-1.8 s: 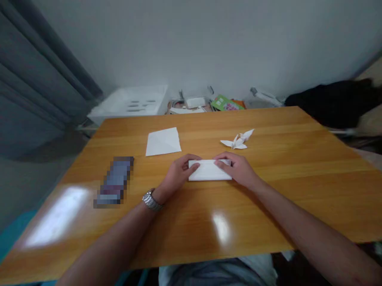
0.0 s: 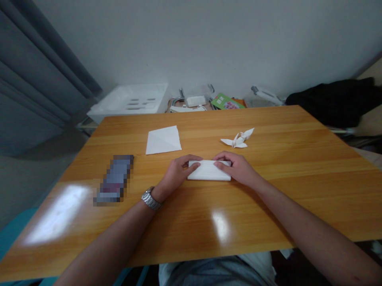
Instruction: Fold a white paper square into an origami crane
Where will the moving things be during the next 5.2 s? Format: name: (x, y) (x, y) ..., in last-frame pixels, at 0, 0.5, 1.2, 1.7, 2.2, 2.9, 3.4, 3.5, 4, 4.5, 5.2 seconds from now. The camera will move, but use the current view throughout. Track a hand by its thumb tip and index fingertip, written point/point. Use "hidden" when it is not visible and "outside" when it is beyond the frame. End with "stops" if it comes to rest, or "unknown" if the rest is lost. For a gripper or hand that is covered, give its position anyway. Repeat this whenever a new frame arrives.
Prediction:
folded white paper: (209, 170) (213, 184) (215, 169) (214, 167) (214, 166) (215, 162) (214, 164) (214, 163) (208, 170) (209, 165) (211, 162)
left hand: (200, 164)/(201, 161) (204, 174)/(208, 171) (199, 159)/(201, 160) (201, 159)/(206, 160) (198, 157)/(205, 160) (200, 160)/(206, 162) (201, 159)/(203, 164) (200, 160)/(203, 164) (198, 159)/(196, 165) (202, 162)/(201, 167) (205, 165)/(204, 171)
right hand: (216, 163)/(214, 162) (211, 175)/(211, 178) (215, 161)/(216, 166) (217, 160)/(216, 163) (217, 159)/(216, 163) (220, 156)/(219, 160) (219, 157)/(218, 161) (219, 157)/(218, 161) (212, 165)/(215, 171) (215, 161)/(216, 166) (217, 158)/(217, 162)

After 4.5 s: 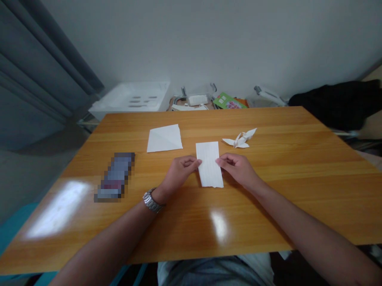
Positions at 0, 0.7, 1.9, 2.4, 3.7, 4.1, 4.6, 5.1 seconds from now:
folded white paper: (209, 164) (212, 161) (215, 157) (214, 170) (205, 156) stops
left hand: (203, 161)/(201, 166) (205, 164)/(204, 170) (204, 163)/(202, 175) (208, 182)/(214, 169) (196, 181)/(191, 164) (203, 178)/(201, 161) unknown
right hand: (216, 160)/(217, 166) (218, 158)/(218, 162) (222, 154)/(221, 157) (219, 161)/(216, 163) (210, 181)/(204, 161) (209, 181)/(204, 161) (211, 181)/(205, 160) (221, 181)/(215, 161)

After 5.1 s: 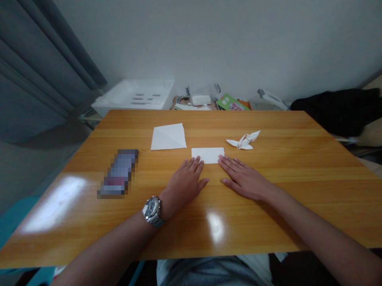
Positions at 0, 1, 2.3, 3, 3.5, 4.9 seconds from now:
folded white paper: (208, 156) (210, 164) (209, 164) (210, 162) (210, 161) (212, 164)
left hand: (207, 180)/(204, 163) (209, 178)/(206, 169) (208, 186)/(207, 166) (206, 175)/(205, 170) (204, 173)/(206, 168) (205, 168)/(208, 157)
right hand: (224, 182)/(218, 161) (228, 167)/(221, 152) (217, 170)/(211, 159) (218, 180)/(212, 163) (218, 170)/(213, 169) (217, 164)/(215, 156)

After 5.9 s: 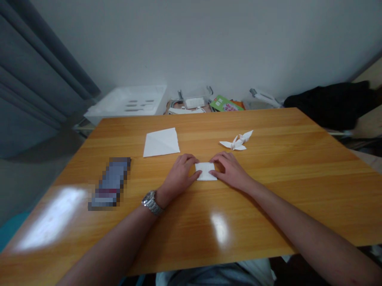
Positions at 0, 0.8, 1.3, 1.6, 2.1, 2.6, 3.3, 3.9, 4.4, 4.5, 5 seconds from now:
left hand: (200, 171)/(199, 162) (200, 172)/(200, 162) (200, 173)/(199, 167) (200, 171)/(202, 165) (201, 167)/(200, 163) (200, 165)/(199, 160) (201, 164)/(199, 161) (202, 168)/(202, 164) (206, 172)/(203, 164) (207, 172)/(204, 169) (204, 170)/(202, 173)
right hand: (211, 170)/(211, 163) (210, 173)/(207, 165) (210, 173)/(209, 166) (210, 173)/(208, 164) (211, 169)/(211, 161) (213, 167)/(212, 161) (213, 167)/(212, 161) (211, 172)/(209, 163) (212, 169)/(214, 174) stops

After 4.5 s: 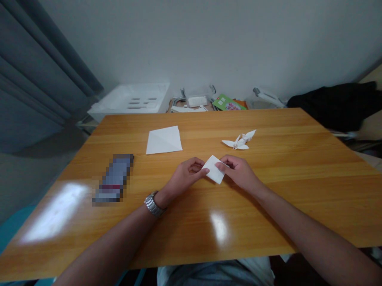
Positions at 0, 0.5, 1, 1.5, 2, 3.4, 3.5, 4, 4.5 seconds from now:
folded white paper: (215, 169) (212, 169) (213, 170) (215, 171) (215, 170) (212, 175) (212, 176) (212, 179) (213, 175)

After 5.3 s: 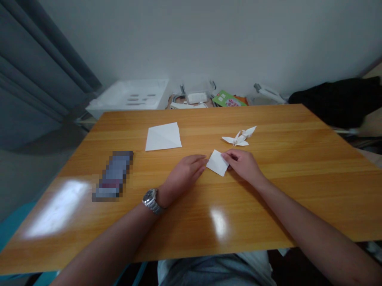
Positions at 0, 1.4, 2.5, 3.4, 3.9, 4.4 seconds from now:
folded white paper: (218, 163) (219, 164) (213, 159) (212, 158) (211, 160) (209, 163)
left hand: (205, 168)/(210, 163) (207, 179)/(210, 168) (209, 183)/(215, 167) (209, 178)/(216, 168) (204, 170)/(208, 159) (201, 167)/(202, 157)
right hand: (222, 154)/(222, 160) (218, 162)/(212, 153) (217, 164)/(212, 150) (219, 161)/(213, 150) (217, 165)/(211, 156) (217, 166)/(210, 157)

